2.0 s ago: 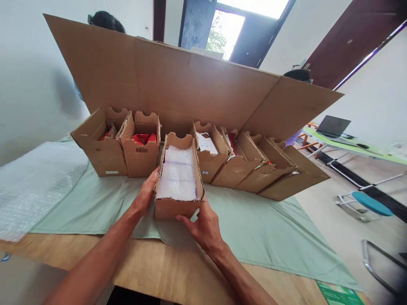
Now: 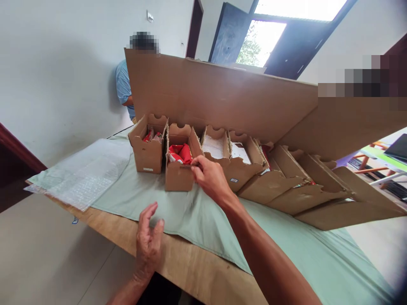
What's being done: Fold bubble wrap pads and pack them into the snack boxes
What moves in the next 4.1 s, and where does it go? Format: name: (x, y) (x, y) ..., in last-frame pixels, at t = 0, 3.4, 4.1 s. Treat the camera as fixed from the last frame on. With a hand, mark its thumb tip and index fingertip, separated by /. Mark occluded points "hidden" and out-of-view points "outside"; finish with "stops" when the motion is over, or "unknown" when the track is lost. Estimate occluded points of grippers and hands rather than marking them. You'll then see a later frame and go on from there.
cardboard box of red snack packets: (182, 159) (289, 218) (274, 218)
bubble wrap sheet: hidden (158, 183) (155, 212)
left hand: (159, 220)/(157, 207) (136, 203)/(137, 205) unknown
right hand: (194, 169)/(189, 169) (287, 254)/(291, 252) (297, 267)/(296, 250)

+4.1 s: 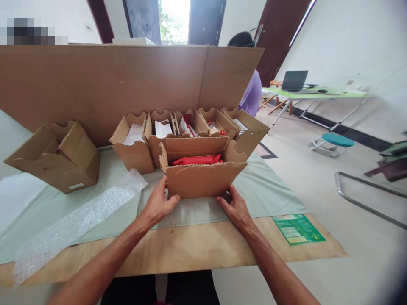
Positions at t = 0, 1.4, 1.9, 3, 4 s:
cardboard box of red snack packets: (201, 169) (219, 176) (235, 171) (239, 163) (239, 163)
bubble wrap sheet: (79, 222) (141, 228) (191, 229) (63, 300) (152, 234)
right hand: (220, 197)/(221, 185) (246, 200)/(248, 194) (249, 192)/(251, 183) (130, 264)/(118, 256) (204, 207)/(211, 212)

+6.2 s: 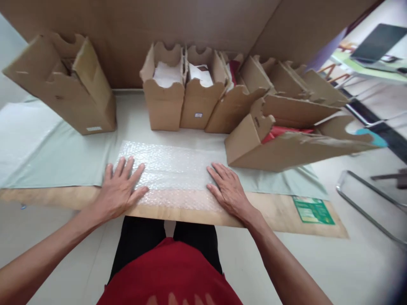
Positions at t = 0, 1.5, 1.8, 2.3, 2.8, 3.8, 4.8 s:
cardboard box of red and pink snack packets: (69, 85) (69, 85) (69, 85) (58, 73) (54, 71) (114, 93) (114, 93)
bubble wrap sheet: (172, 175) (171, 181) (171, 181) (171, 181) (171, 181) (170, 180) (168, 190)
left hand: (146, 186)/(142, 166) (94, 137)/(41, 110) (104, 111)/(35, 91) (87, 100)/(8, 56) (89, 102)/(6, 55) (157, 183)/(156, 165) (140, 211)/(149, 200)
right hand: (208, 183)/(206, 169) (188, 167)/(185, 155) (185, 166)/(182, 156) (122, 118)/(123, 109) unknown

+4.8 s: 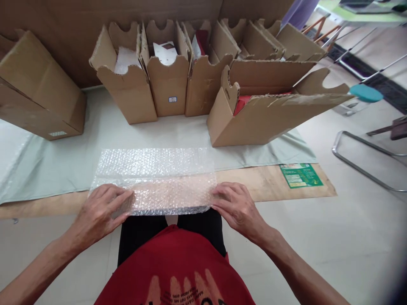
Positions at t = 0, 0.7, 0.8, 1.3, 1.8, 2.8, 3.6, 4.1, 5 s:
bubble wrap sheet: (156, 180) (171, 177) (172, 177) (176, 175) (170, 178) (179, 176) (170, 152) (167, 153) (165, 159)
left hand: (127, 204)/(135, 193) (116, 175)/(113, 178) (118, 174)/(114, 177) (123, 166)/(118, 163) unknown
right hand: (213, 201)/(210, 203) (226, 180)/(229, 166) (225, 180)/(229, 165) (227, 175)/(229, 161) (224, 172)/(228, 175) (200, 209)/(193, 207) (186, 175)/(178, 163) (187, 177)/(177, 176) (178, 169)/(176, 157)

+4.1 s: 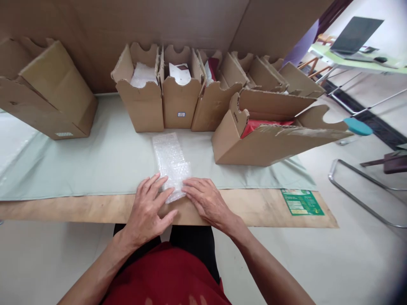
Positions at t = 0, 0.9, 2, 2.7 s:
bubble wrap sheet: (170, 165) (165, 171) (166, 172) (187, 214)
left hand: (171, 203)/(174, 191) (156, 187)/(154, 176) (149, 187)/(146, 176) (183, 214)/(172, 181)
right hand: (189, 194)/(178, 191) (181, 184)/(179, 171) (176, 183)/(168, 176) (187, 223)/(183, 193)

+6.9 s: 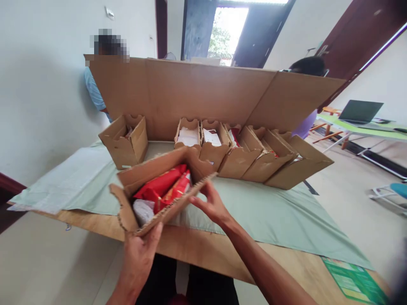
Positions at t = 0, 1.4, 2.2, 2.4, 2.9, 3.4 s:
cardboard box of red snack packets: (162, 191) (161, 144) stops
cardboard box of red and pink snack packets: (126, 141) (126, 141) (98, 186) (97, 187) (108, 205) (237, 184)
left hand: (155, 219)/(145, 209) (137, 151)/(117, 135) (87, 209)/(66, 202) (87, 218)/(31, 208) unknown
right hand: (190, 195)/(192, 177) (175, 190)/(170, 187) (173, 185)/(169, 182) (160, 178)/(157, 169) (145, 197)/(145, 186) (245, 213)/(247, 205)

